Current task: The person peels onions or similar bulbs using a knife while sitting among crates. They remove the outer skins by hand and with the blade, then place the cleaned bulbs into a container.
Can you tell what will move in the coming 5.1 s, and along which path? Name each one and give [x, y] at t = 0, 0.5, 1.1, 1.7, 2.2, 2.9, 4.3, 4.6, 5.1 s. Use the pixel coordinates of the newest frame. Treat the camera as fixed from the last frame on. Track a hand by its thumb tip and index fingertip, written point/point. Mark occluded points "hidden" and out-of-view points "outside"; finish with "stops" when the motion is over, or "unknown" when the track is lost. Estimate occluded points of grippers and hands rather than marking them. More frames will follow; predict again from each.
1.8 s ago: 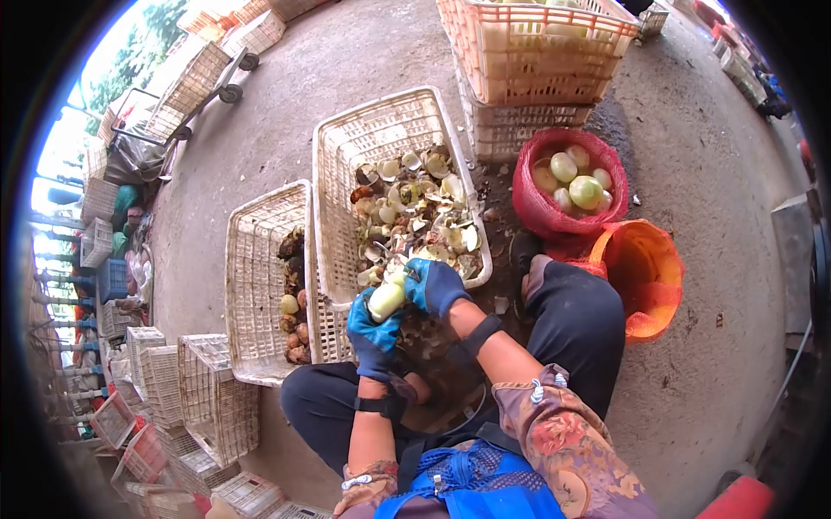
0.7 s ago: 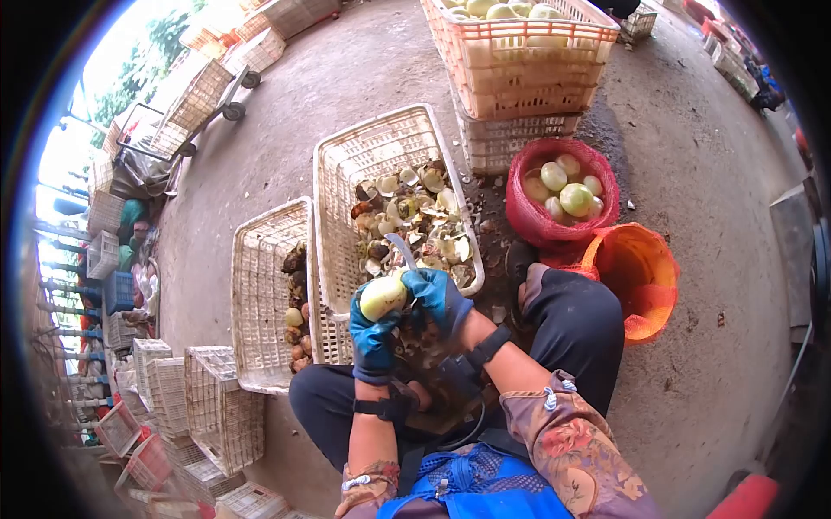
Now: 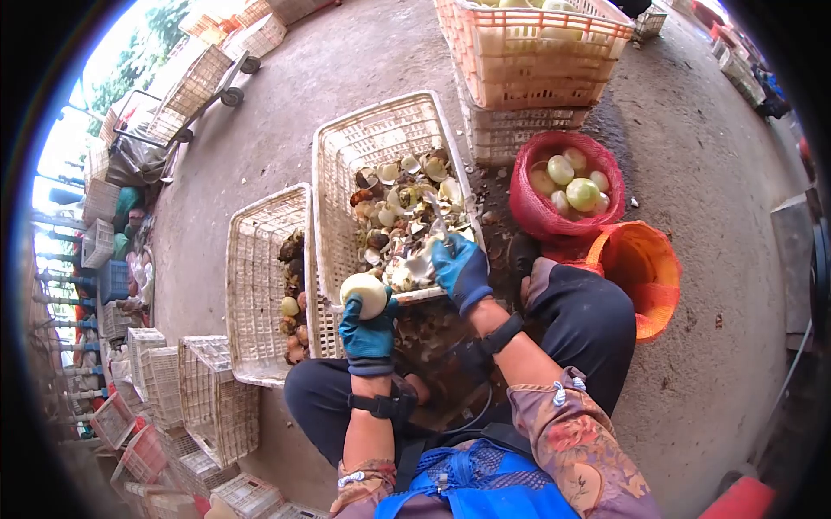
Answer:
peeled pale onion: [364, 295] [375, 294] [370, 303] [369, 315] [369, 323] [371, 317] [375, 315] [390, 320] [411, 296]
curved peeling knife: [441, 226] [402, 261] [393, 290] [385, 319] [383, 326] [404, 302] [408, 270] [404, 268] [411, 280]
left hand: [354, 299]/[362, 283] [387, 301]/[367, 277] [377, 315]/[361, 279] [369, 336]/[375, 301] [376, 338]/[374, 315] [385, 334]/[358, 299] [345, 319]/[359, 298] [376, 327]/[378, 298] [386, 304]/[402, 282]
right hand: [431, 245]/[434, 245] [400, 295]/[385, 268] [396, 308]/[382, 275] [409, 321]/[384, 290] [410, 319]/[386, 305] [415, 311]/[415, 293] [405, 297]/[406, 294] [397, 300]/[405, 293] [405, 320]/[411, 262]

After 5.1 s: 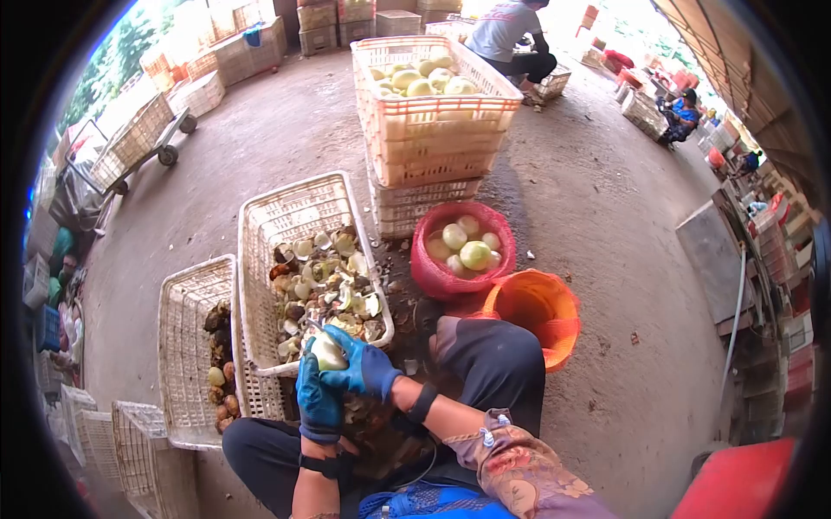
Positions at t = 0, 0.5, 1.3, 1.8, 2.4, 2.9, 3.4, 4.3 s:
peeled pale onion: [328, 354] [441, 259] [442, 251] stops
curved peeling knife: [327, 339] [333, 332] [344, 320] [331, 321] [335, 316] [263, 323] [279, 339] hidden
dirty brown unpeeled onion: hidden hidden [218, 343] [218, 343] [221, 337] [191, 340] [262, 377] [295, 374]
left hand: [307, 359]/[320, 341] [290, 356]/[312, 334] [193, 379]/[198, 378] [217, 348]/[205, 350] [217, 332]/[223, 330] [209, 362]/[170, 309] [245, 387]/[264, 351] [289, 380]/[286, 366]
right hand: [325, 373]/[327, 323] [443, 246]/[446, 248] [337, 329]/[338, 310] [324, 332]/[332, 315] [327, 329]/[336, 317] [255, 354]/[264, 325] [280, 398]/[263, 347] [321, 379]/[324, 371]

